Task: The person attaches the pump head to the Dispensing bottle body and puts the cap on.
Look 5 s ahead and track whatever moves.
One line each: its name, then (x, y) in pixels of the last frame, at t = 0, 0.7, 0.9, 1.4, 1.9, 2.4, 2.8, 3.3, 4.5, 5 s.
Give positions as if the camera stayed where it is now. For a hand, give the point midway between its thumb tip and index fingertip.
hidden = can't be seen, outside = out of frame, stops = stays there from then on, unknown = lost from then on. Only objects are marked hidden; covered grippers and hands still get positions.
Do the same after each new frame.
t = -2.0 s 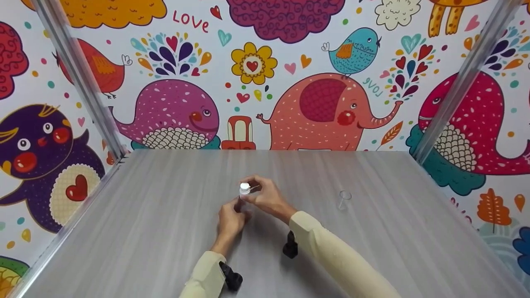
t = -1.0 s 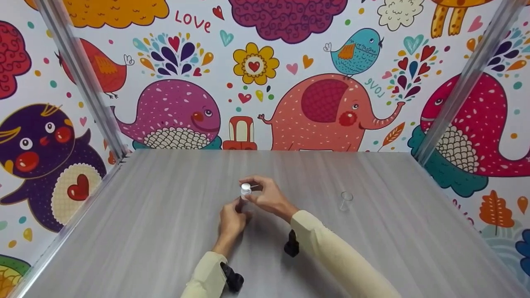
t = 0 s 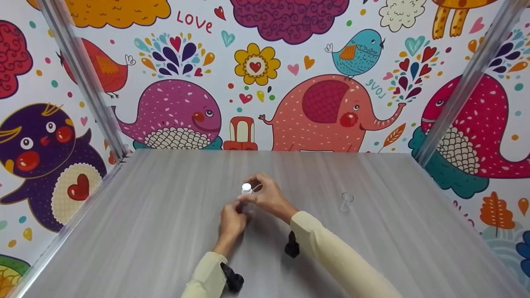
right hand: (241, 194) (243, 194) (243, 194) (243, 194) (243, 194) (245, 196) (251, 197) (263, 200) (298, 200) (308, 198)

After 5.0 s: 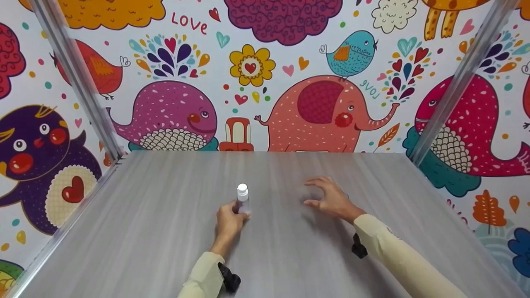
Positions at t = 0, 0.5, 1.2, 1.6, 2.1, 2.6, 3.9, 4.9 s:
right hand: (304, 198) (314, 197) (327, 196) (331, 196) (335, 197) (337, 199) (338, 207) (336, 205)

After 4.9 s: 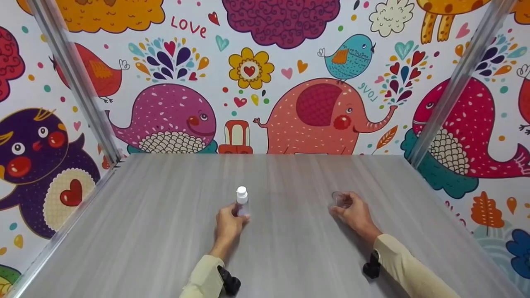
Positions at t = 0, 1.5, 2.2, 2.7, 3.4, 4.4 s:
clear plastic cap: (338, 199) (329, 194) (324, 192) (320, 191) (313, 188) (307, 182)
right hand: (335, 207) (328, 201) (324, 197) (320, 197) (313, 194) (307, 187)

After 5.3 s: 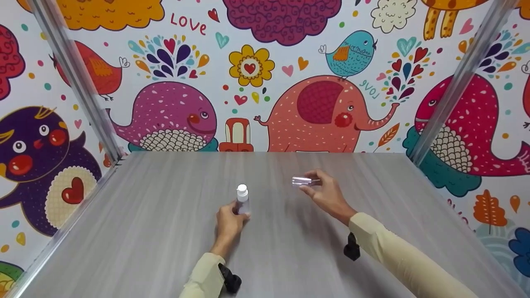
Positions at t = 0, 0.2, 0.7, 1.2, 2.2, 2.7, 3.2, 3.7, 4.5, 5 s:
clear plastic cap: (302, 181) (299, 180) (293, 180) (288, 180) (276, 179) (271, 179) (262, 180) (255, 180) (248, 181) (244, 182)
right hand: (302, 186) (298, 185) (293, 185) (288, 184) (277, 183) (270, 183) (264, 182) (256, 181) (247, 182) (241, 184)

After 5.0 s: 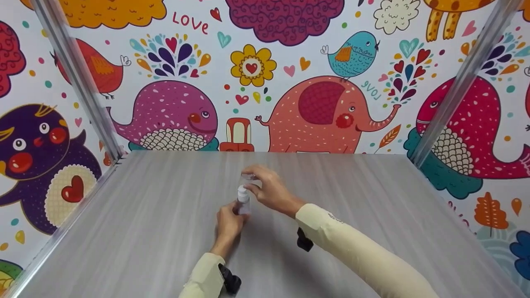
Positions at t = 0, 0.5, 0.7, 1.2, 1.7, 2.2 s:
clear plastic cap: (245, 182) (243, 187) (242, 190) stops
right hand: (242, 184) (239, 189) (239, 192) stops

